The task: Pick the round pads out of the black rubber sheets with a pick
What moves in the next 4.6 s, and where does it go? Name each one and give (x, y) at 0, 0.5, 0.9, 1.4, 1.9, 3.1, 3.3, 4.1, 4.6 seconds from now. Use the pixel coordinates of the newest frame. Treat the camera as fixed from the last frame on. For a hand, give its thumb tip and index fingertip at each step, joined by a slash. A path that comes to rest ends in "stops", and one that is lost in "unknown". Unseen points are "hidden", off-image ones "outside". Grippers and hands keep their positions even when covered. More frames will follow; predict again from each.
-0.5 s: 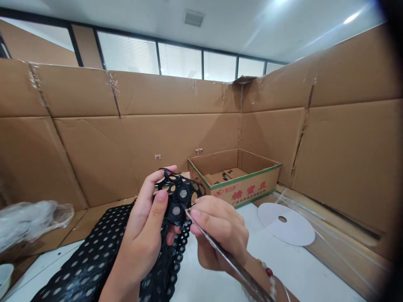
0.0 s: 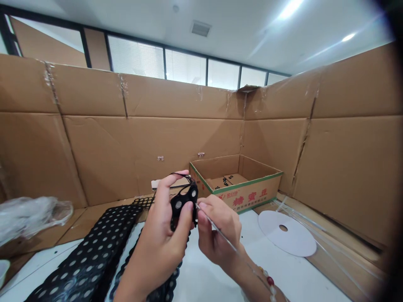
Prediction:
flat metal pick: (219, 231) (221, 218) (206, 197) (246, 174) (229, 171) (215, 203) (206, 201) (222, 199) (233, 203)
black perforated rubber sheet, mostly empty: (183, 200) (182, 196) (180, 187) (199, 199) (187, 205) (180, 186) (179, 186) (179, 186) (184, 186)
small round black pad: hidden hidden (187, 186) (217, 183) hidden hidden hidden hidden hidden
left hand: (191, 199)/(187, 176) (191, 196)/(188, 175) (190, 190)/(185, 172) (197, 199)/(194, 173) (184, 202)/(185, 185) (186, 189)/(168, 166) unknown
right hand: (200, 217)/(193, 210) (195, 203)/(192, 215) (192, 194)/(189, 203) (232, 172)/(224, 179) (226, 164)/(227, 171) (198, 196)/(197, 199) (197, 196)/(193, 199) (206, 196)/(203, 205) (206, 198)/(208, 206)

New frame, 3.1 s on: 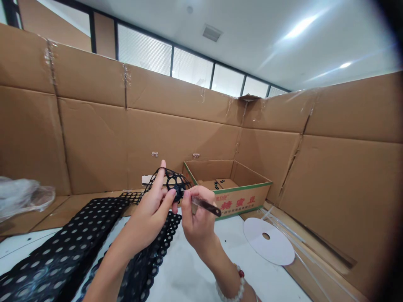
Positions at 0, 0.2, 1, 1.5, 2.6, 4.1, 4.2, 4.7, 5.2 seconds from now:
flat metal pick: (203, 204) (194, 201) (210, 200) (220, 205) (235, 236) (203, 228) (205, 240) (231, 213) (228, 197)
black perforated rubber sheet, mostly empty: (170, 183) (170, 183) (169, 183) (175, 183) (183, 189) (175, 175) (175, 173) (169, 181) (171, 185)
right hand: (187, 195)/(185, 197) (186, 195)/(182, 198) (195, 196)/(191, 203) (195, 198)/(196, 205) (193, 215)/(202, 236) (188, 203)/(188, 209) (189, 205)/(188, 209) (202, 200)/(198, 197) (207, 192)/(202, 196)

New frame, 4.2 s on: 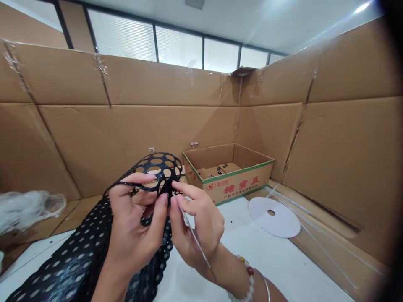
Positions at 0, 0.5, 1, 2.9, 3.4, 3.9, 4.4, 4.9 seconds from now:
flat metal pick: (194, 235) (220, 204) (216, 188) (312, 172) (210, 166) (181, 215) (187, 226) (197, 205)
black perforated rubber sheet, mostly empty: (157, 170) (150, 180) (152, 184) hidden (150, 211) (151, 277) (163, 260) (154, 222)
small round black pad: hidden (172, 197) (169, 200) (277, 147) hidden hidden hidden hidden
left hand: (164, 195)/(154, 179) (174, 195)/(152, 192) (168, 197)/(143, 192) unknown
right hand: (176, 201)/(173, 206) (188, 195)/(183, 192) (192, 186)/(187, 190) (279, 149)/(273, 150) (195, 165)/(187, 164) (162, 214)/(161, 226) (150, 230)/(163, 225) (166, 189)/(169, 200)

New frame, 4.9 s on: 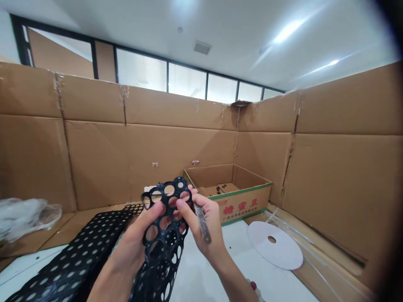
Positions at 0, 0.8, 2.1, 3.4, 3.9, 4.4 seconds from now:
flat metal pick: (201, 218) (196, 226) (184, 228) (202, 189) (284, 177) (243, 178)
black perforated rubber sheet, mostly empty: (162, 231) (162, 236) (168, 239) (185, 236) (156, 224) (127, 212)
small round black pad: hidden hidden (175, 187) (185, 190) (260, 167) hidden
left hand: (165, 192)/(172, 202) (171, 192)/(165, 199) (168, 203)/(173, 202) (182, 197)/(180, 206) unknown
right hand: (175, 200)/(175, 212) (173, 222)/(175, 221) (175, 209)/(172, 214) (189, 188)/(187, 191) (268, 164)/(264, 168) (236, 171)/(228, 173)

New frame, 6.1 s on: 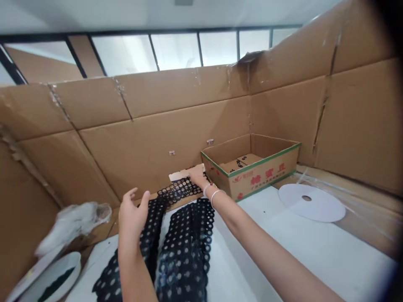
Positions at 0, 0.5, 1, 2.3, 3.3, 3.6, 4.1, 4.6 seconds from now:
flat metal pick: (193, 182) (178, 186) hidden hidden (184, 199) (189, 208) (186, 207) (187, 185)
black perforated rubber sheet, mostly empty: (179, 189) (188, 185) (187, 188) hidden (187, 191) (187, 191) (187, 191) hidden
black rubber sheet full of round pads: (186, 247) (186, 247) (186, 247) (186, 247) (186, 247) (186, 247) (187, 262) (184, 256)
left hand: (147, 190)/(140, 187) (138, 186)/(131, 185) (132, 190)/(125, 189) (131, 189)/(127, 189) (129, 194)/(122, 192) (131, 194)/(125, 191) (137, 190)/(130, 188) (149, 196)/(148, 185)
right hand: (187, 178)/(189, 173) (177, 196)/(176, 190) (170, 197)/(170, 191) unknown

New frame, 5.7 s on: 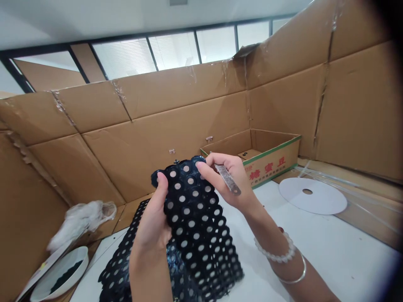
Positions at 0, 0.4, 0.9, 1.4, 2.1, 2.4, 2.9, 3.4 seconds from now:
flat metal pick: (225, 176) (225, 167) (220, 167) (227, 171) (216, 174) (210, 174) stops
black rubber sheet full of round pads: (198, 226) (193, 202) (189, 207) (185, 219) (196, 211) (191, 213) (189, 213) (192, 216)
left hand: (164, 167)/(188, 165) (182, 176)/(186, 170) (176, 172)/(176, 164) (168, 178)/(166, 164) (174, 169)/(189, 160) (167, 179)/(187, 156) (162, 182)/(180, 161) (166, 178)/(182, 158)
right hand: (195, 162)/(211, 180) (199, 154)/(209, 171) (193, 158)/(198, 173) (194, 158)/(201, 177) (191, 162)/(188, 156) (188, 165)/(187, 152) stops

